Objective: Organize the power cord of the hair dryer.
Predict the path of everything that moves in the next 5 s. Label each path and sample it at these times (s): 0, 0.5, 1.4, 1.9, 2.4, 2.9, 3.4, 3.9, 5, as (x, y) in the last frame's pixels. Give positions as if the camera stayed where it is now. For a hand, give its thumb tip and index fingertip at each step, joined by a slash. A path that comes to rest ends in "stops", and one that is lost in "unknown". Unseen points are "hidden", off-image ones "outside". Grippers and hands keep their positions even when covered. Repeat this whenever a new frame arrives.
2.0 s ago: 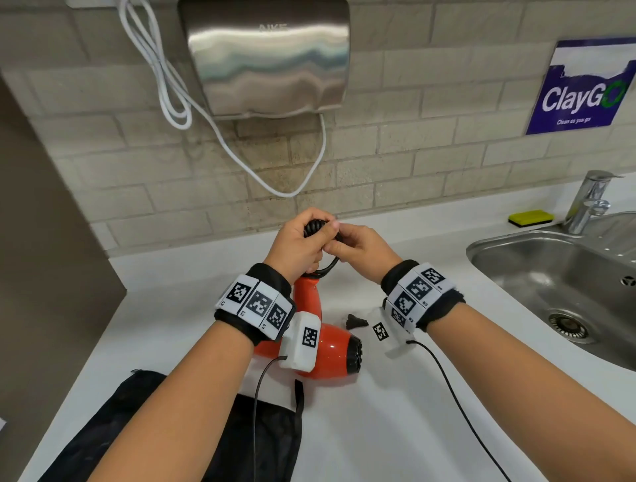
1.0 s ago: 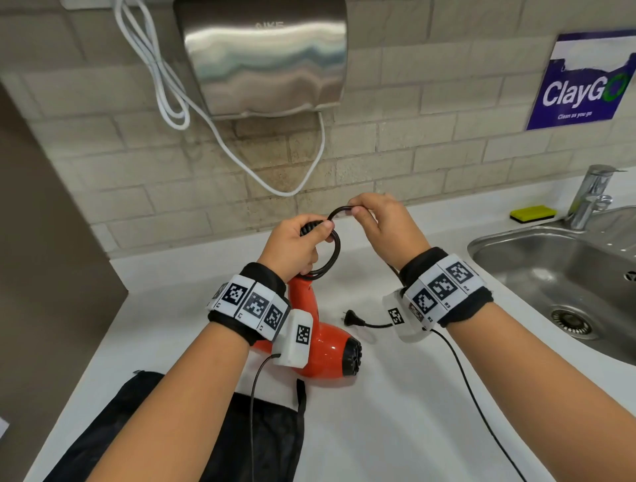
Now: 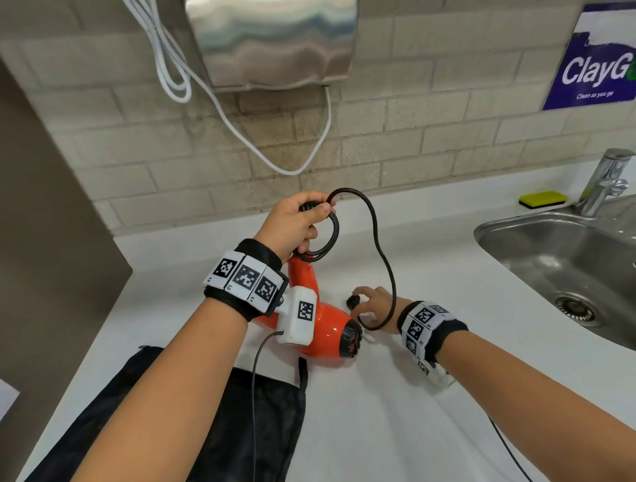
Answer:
left hand: (327, 207)/(335, 203) (328, 203)/(338, 197) (345, 205)/(350, 190) (315, 194)/(323, 199) (329, 196)/(338, 192) (333, 195)/(343, 204) (337, 197)/(340, 206) (328, 216)/(329, 206) (330, 204)/(333, 196)
right hand: (365, 321)/(351, 320) (381, 231)/(383, 225) (341, 217)/(346, 203) (407, 295)/(403, 296) (361, 206)/(345, 200) (331, 222)/(349, 215) (328, 224)/(341, 227) (359, 193)/(359, 206) (367, 289)/(362, 276)

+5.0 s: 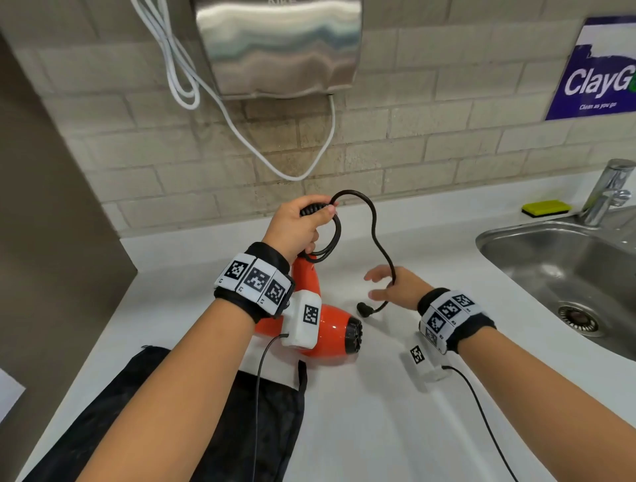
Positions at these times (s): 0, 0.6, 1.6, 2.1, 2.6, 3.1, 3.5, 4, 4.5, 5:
left hand: (332, 209)/(335, 202) (326, 203)/(333, 199) (335, 198)/(338, 199) (345, 204)/(349, 197) (317, 199)/(329, 203) (320, 201)/(328, 208) (325, 200)/(332, 211) (327, 214)/(329, 212) (331, 219)/(332, 212) (341, 228)/(347, 214)
right hand: (367, 294)/(363, 281) (378, 234)/(374, 241) (333, 232)/(346, 235) (341, 223)/(345, 196) (378, 269)/(376, 283) (368, 235)/(359, 234) (320, 220)/(335, 212) (332, 234)/(330, 258) (345, 208)/(340, 217) (346, 197)/(340, 205)

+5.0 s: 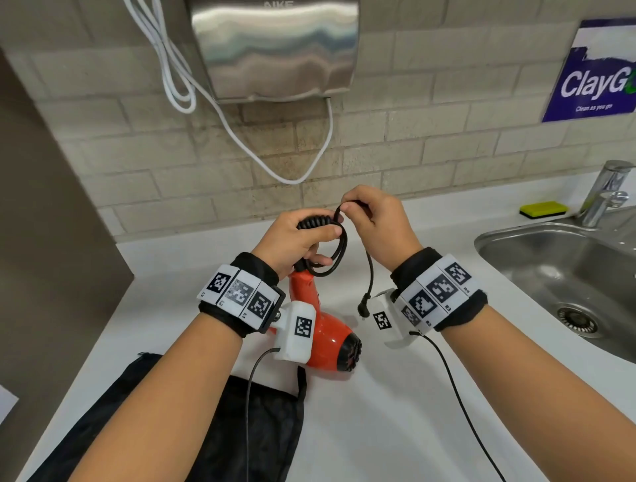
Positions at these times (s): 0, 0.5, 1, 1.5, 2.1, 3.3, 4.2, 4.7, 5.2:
left hand: (340, 232)/(345, 219) (331, 220)/(336, 212) (325, 210)/(330, 205) (341, 209)/(347, 208) (329, 209)/(336, 214) (335, 214)/(340, 215) (342, 227)/(343, 212) (351, 240)/(354, 224) (350, 232)/(356, 222)
right hand: (344, 201)/(339, 209) (368, 313)/(360, 310) (376, 223)/(376, 224) (340, 227)/(358, 240) (325, 240)/(323, 234) (325, 231)/(348, 223) (360, 199)/(356, 211) (355, 191)/(353, 202) (352, 191)/(349, 202)

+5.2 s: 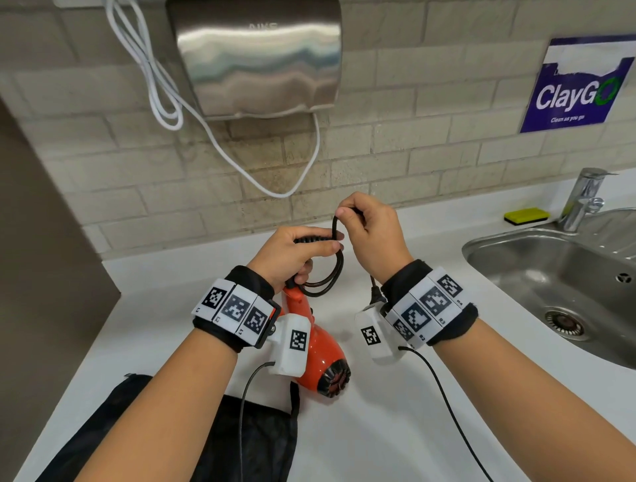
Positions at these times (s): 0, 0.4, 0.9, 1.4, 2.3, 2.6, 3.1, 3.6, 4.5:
left hand: (338, 245)/(344, 235) (323, 229)/(328, 236) (305, 226)/(309, 229) (315, 221)/(317, 225) (316, 223)/(322, 231) (322, 225)/(327, 222) (331, 225)/(335, 226) (320, 227)/(321, 226) (335, 242)/(335, 225)
right hand: (339, 205)/(336, 215) (347, 275)/(345, 277) (353, 257)/(354, 256) (336, 236)/(348, 234) (351, 285)/(354, 302) (354, 243)/(339, 235) (321, 245)/(341, 233) (324, 243)/(315, 260) (338, 217)/(335, 226)

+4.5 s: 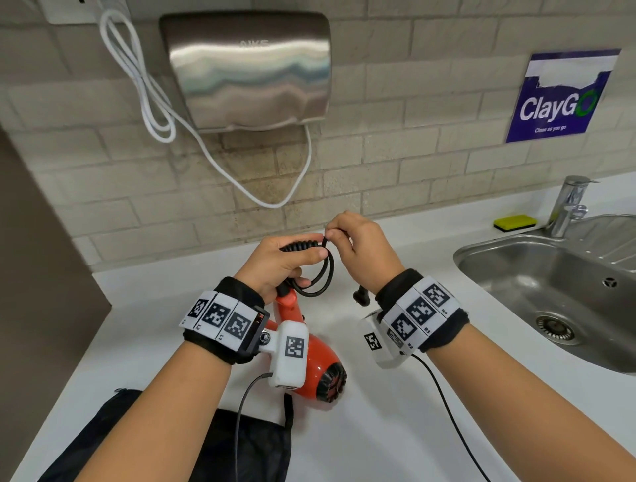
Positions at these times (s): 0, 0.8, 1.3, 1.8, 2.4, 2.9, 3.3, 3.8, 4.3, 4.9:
left hand: (326, 252)/(327, 235) (307, 240)/(312, 240) (291, 235)/(297, 237) (310, 235)/(314, 235) (306, 236)/(316, 238) (304, 237)/(313, 235) (314, 241)/(323, 238) (310, 252)/(325, 243) (322, 247)/(322, 229) (323, 246)/(320, 236)
right hand: (330, 228)/(327, 236) (343, 250)/(339, 257) (351, 275)/(348, 274) (309, 263)/(315, 257) (310, 262)/(323, 257) (341, 261)/(327, 259) (309, 257)/(316, 249) (318, 260)/(329, 264) (335, 226)/(332, 235) (335, 225)/(335, 231)

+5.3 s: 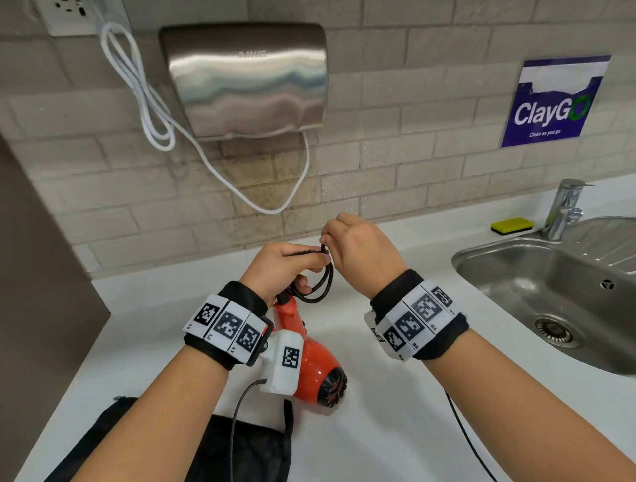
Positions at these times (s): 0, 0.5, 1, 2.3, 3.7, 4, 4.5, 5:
left hand: (328, 255)/(329, 252) (303, 238)/(303, 245) (305, 242)/(307, 240) (332, 263)/(337, 239) (316, 253)/(320, 245) (329, 263)/(335, 248) (306, 245)/(308, 239) (320, 243)/(324, 240)
right hand: (323, 230)/(327, 235) (342, 269)/(340, 275) (351, 253)/(350, 252) (322, 265)/(332, 255) (339, 230)/(334, 242) (333, 223)/(330, 238) (341, 255)/(333, 259) (326, 257)/(336, 252)

